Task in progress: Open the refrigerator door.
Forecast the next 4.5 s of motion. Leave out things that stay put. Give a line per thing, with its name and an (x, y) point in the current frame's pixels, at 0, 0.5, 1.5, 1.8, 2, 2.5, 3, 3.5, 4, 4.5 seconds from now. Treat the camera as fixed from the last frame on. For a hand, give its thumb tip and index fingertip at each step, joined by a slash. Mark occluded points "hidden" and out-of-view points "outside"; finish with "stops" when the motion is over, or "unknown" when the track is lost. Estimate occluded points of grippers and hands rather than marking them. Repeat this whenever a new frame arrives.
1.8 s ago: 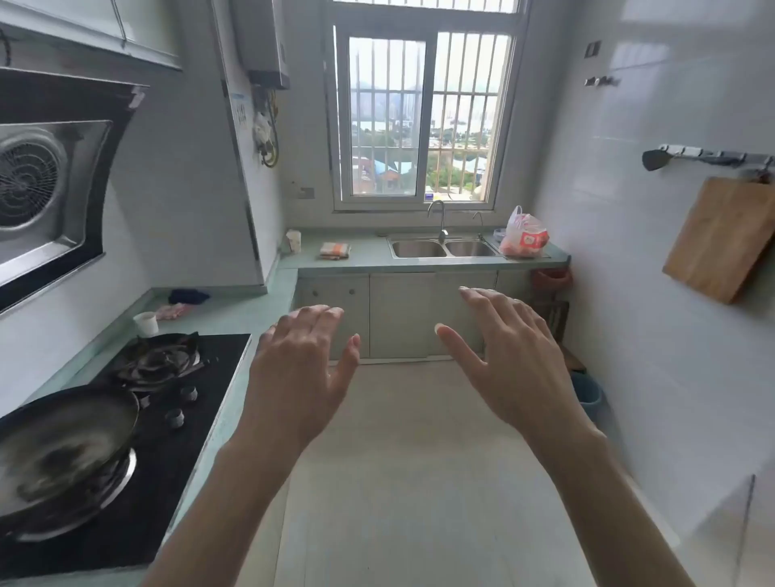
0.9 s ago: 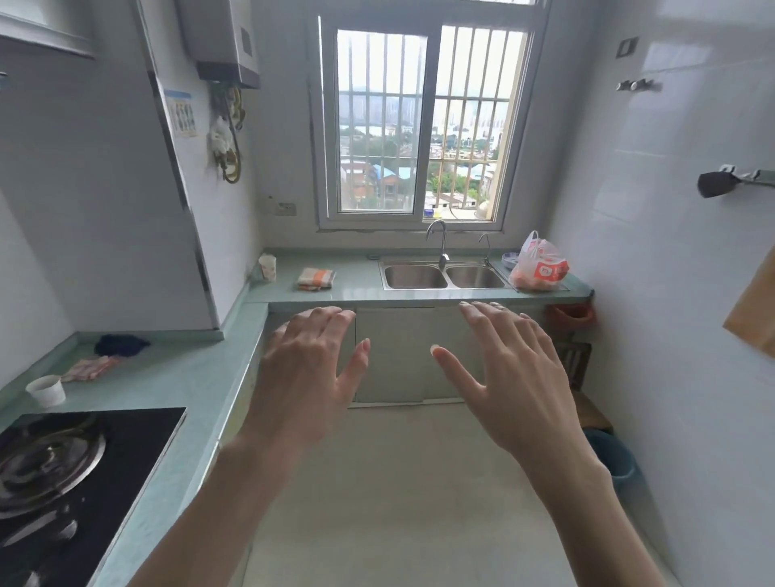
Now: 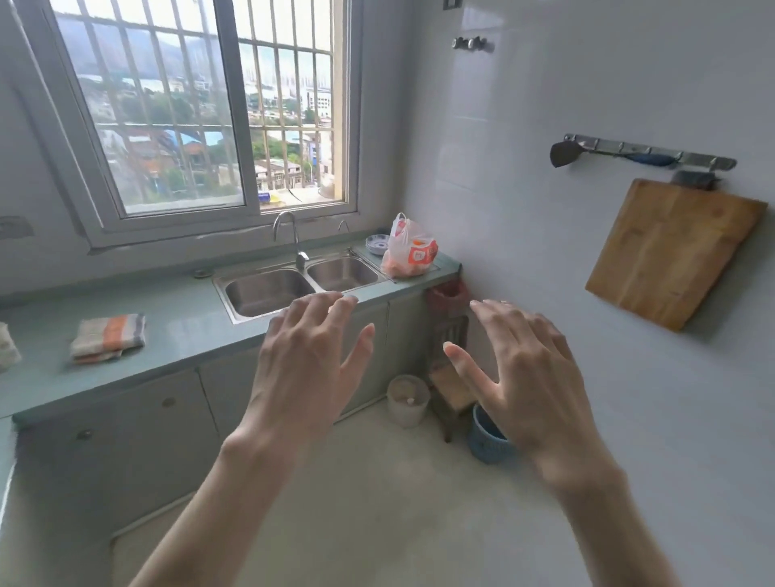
left hand: (365, 327)/(349, 303) (469, 287)/(462, 271) (693, 269)/(692, 265) (762, 273)/(769, 269) outside outside outside outside outside outside
right hand: (453, 347)/(477, 306) (532, 308)/(560, 289) (758, 300)/outside outside outside outside outside outside outside outside

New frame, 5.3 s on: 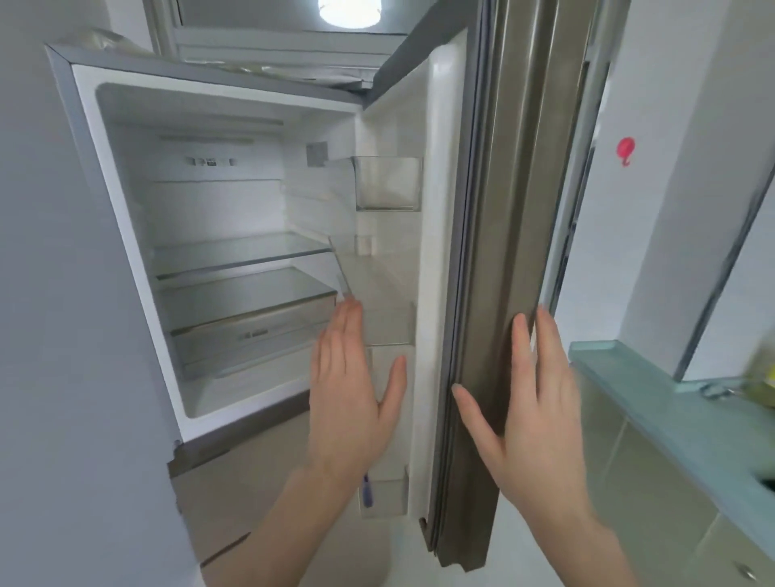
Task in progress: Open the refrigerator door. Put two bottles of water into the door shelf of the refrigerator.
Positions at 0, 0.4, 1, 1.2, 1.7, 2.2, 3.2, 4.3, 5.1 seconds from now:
beige upper refrigerator door: (436, 266) (489, 251) (541, 229) (533, 223) (498, 222) (503, 226) (521, 246) hidden hidden
left hand: (394, 357)/(355, 305) (480, 348)/(470, 302) (538, 299)/(533, 268) (531, 294)/(530, 262) (534, 280)/(536, 252) (536, 283)/(535, 251) (376, 370)/(344, 352) unknown
right hand: (467, 381)/(526, 320) (522, 348)/(570, 295) (559, 312)/(575, 273) (573, 299)/(589, 266) (578, 281)/(597, 254) (578, 282)/(598, 252) (419, 354)/(409, 323) unknown

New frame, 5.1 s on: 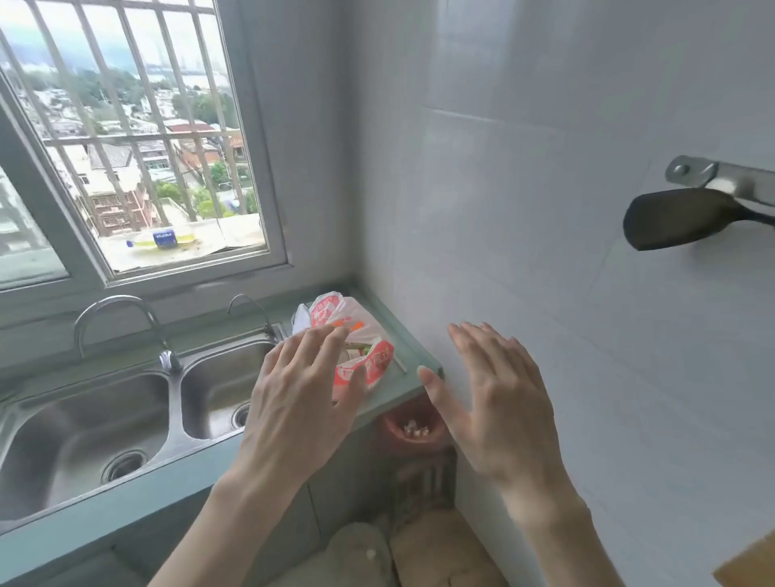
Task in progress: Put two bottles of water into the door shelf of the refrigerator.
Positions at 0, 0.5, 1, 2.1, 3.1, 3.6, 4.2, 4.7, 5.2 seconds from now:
red-capped water bottle with label: hidden (345, 359) (345, 359) (345, 359) (337, 354) (329, 353) (320, 351) (287, 337) (285, 340)
white and red plastic grocery bag: (351, 339) (351, 339) (351, 339) (343, 331) (348, 346) (339, 345) (340, 356) (344, 356) (346, 361)
left hand: (359, 366)/(345, 332) (277, 333)/(273, 316) (299, 312)/(295, 295) (330, 325)/(330, 329) (317, 355)/(320, 344) (325, 343)/(323, 339) (315, 321)/(313, 321) (290, 307)/(283, 310) (288, 311)/(280, 314)
right hand: (428, 365)/(452, 329) (328, 320)/(356, 304) (326, 296)/(347, 282) (340, 339)/(337, 320) (341, 353)/(332, 347) (336, 359)/(333, 344) (342, 350)/(337, 345) (325, 353)/(316, 354) (318, 362)/(309, 352)

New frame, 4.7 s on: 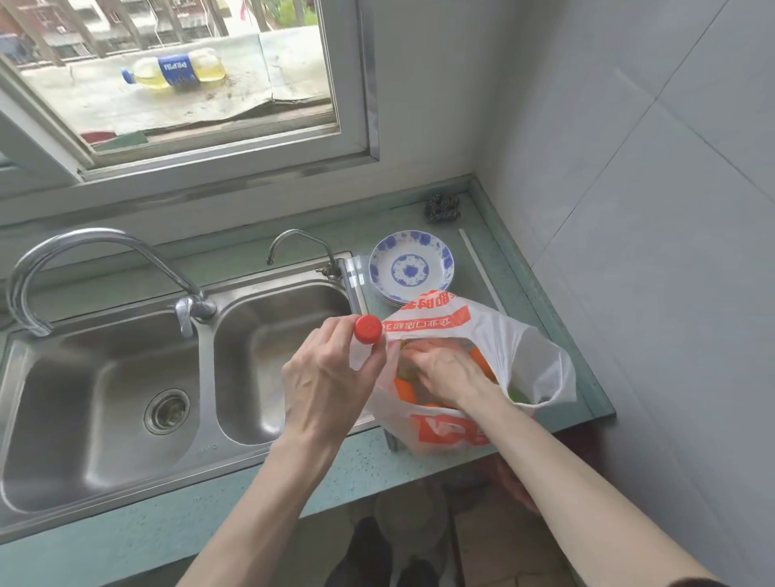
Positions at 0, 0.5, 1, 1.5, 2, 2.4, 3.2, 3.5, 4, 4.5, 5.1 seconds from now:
red-capped water bottle with label: (366, 347) (361, 346) (371, 346) (400, 344) (412, 383) (443, 464) hidden hidden hidden hidden hidden
red-capped water bottle without label: hidden hidden (427, 351) (487, 372) (562, 436) outside hidden hidden hidden hidden hidden
white and red plastic grocery bag: (454, 369) (455, 373) (461, 374) (472, 410) (472, 410) (472, 410) (472, 410) (472, 410) hidden hidden hidden
left hand: (380, 334)/(365, 329) (375, 334)/(358, 332) (382, 328)/(367, 325) (415, 321)/(400, 313) (427, 362)/(415, 337) (474, 469)/(474, 444) unknown
right hand: (425, 364)/(408, 354) (409, 365)/(396, 341) (435, 345)/(440, 354) (485, 358)/(510, 324) (562, 430)/(600, 377) outside unknown

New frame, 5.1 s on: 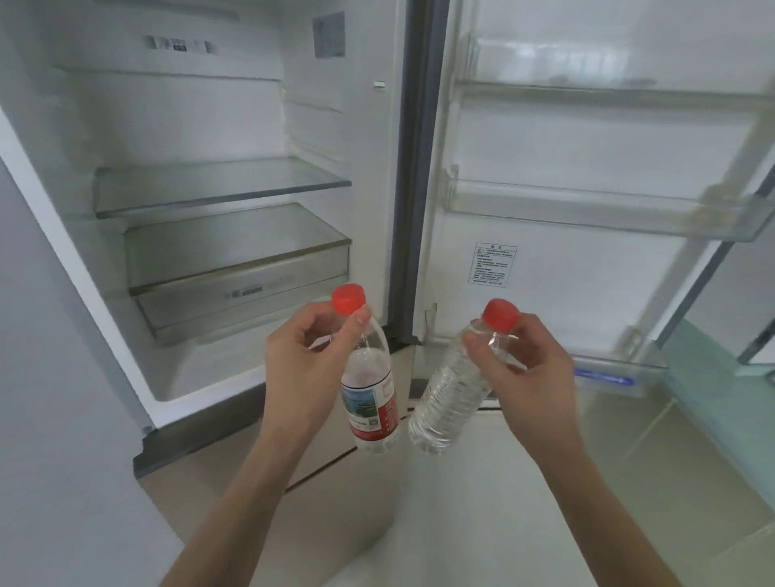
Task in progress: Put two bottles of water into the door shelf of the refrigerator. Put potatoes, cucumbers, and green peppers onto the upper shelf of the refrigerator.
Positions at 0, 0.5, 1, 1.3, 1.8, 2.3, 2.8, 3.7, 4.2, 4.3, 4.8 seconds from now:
red-capped water bottle with label: (366, 375) (455, 265) (478, 273) (481, 278) (490, 278) (498, 268) (494, 262) hidden hidden hidden hidden
red-capped water bottle without label: (458, 381) (539, 274) (530, 282) (524, 287) (524, 283) (526, 280) (534, 277) hidden hidden hidden hidden
left hand: (361, 310)/(360, 320) (441, 228)/(434, 227) (474, 257)/(463, 252) (481, 262)/(472, 254) (488, 260)/(477, 253) (484, 252)/(466, 241) (388, 303)/(369, 285) unknown
right hand: (470, 338)/(481, 323) (563, 242)/(575, 238) (522, 271)/(537, 257) (513, 274)/(525, 259) (507, 271)/(521, 252) (516, 261)/(532, 250) (429, 293)/(432, 260) unknown

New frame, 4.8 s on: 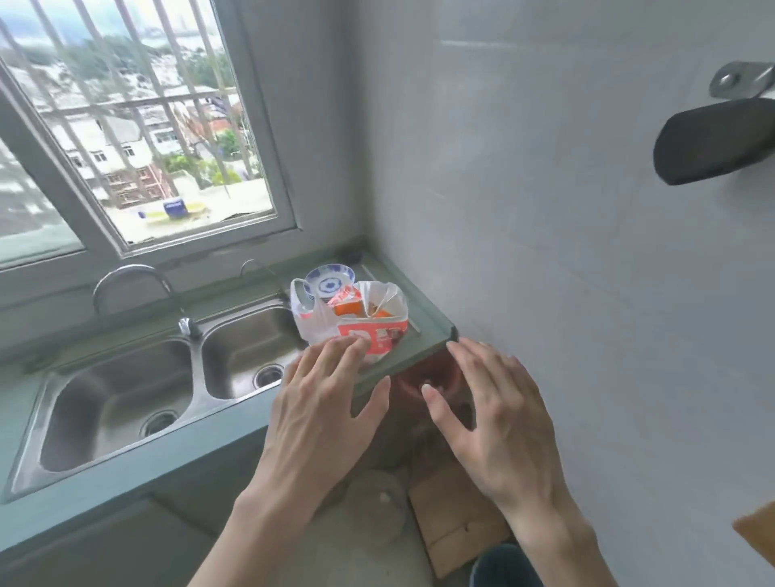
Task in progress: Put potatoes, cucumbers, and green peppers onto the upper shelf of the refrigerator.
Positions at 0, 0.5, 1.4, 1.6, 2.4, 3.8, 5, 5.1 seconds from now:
white and red plastic grocery bag: (355, 320) (355, 320) (355, 320) (355, 320) (356, 310) (366, 321) (355, 303) (355, 307)
green bell pepper: hidden hidden (381, 321) (381, 321) (381, 321) (387, 332) (363, 277) (367, 281)
yellow-brown potato: hidden hidden hidden hidden (367, 329) (363, 315) (350, 298) (338, 297)
left hand: (382, 381)/(367, 346) (296, 313)/(287, 291) (330, 277)/(326, 269) (329, 270)/(327, 264) (319, 323)/(330, 320) (369, 324)/(360, 310) (355, 299)/(347, 299) (341, 301)/(334, 297)
right hand: (430, 387)/(454, 347) (315, 305)/(339, 284) (343, 277)/(353, 266) (339, 270)/(340, 257) (385, 308)/(385, 295) (388, 340)/(385, 319) (355, 285)/(370, 256) (360, 290)/(371, 266)

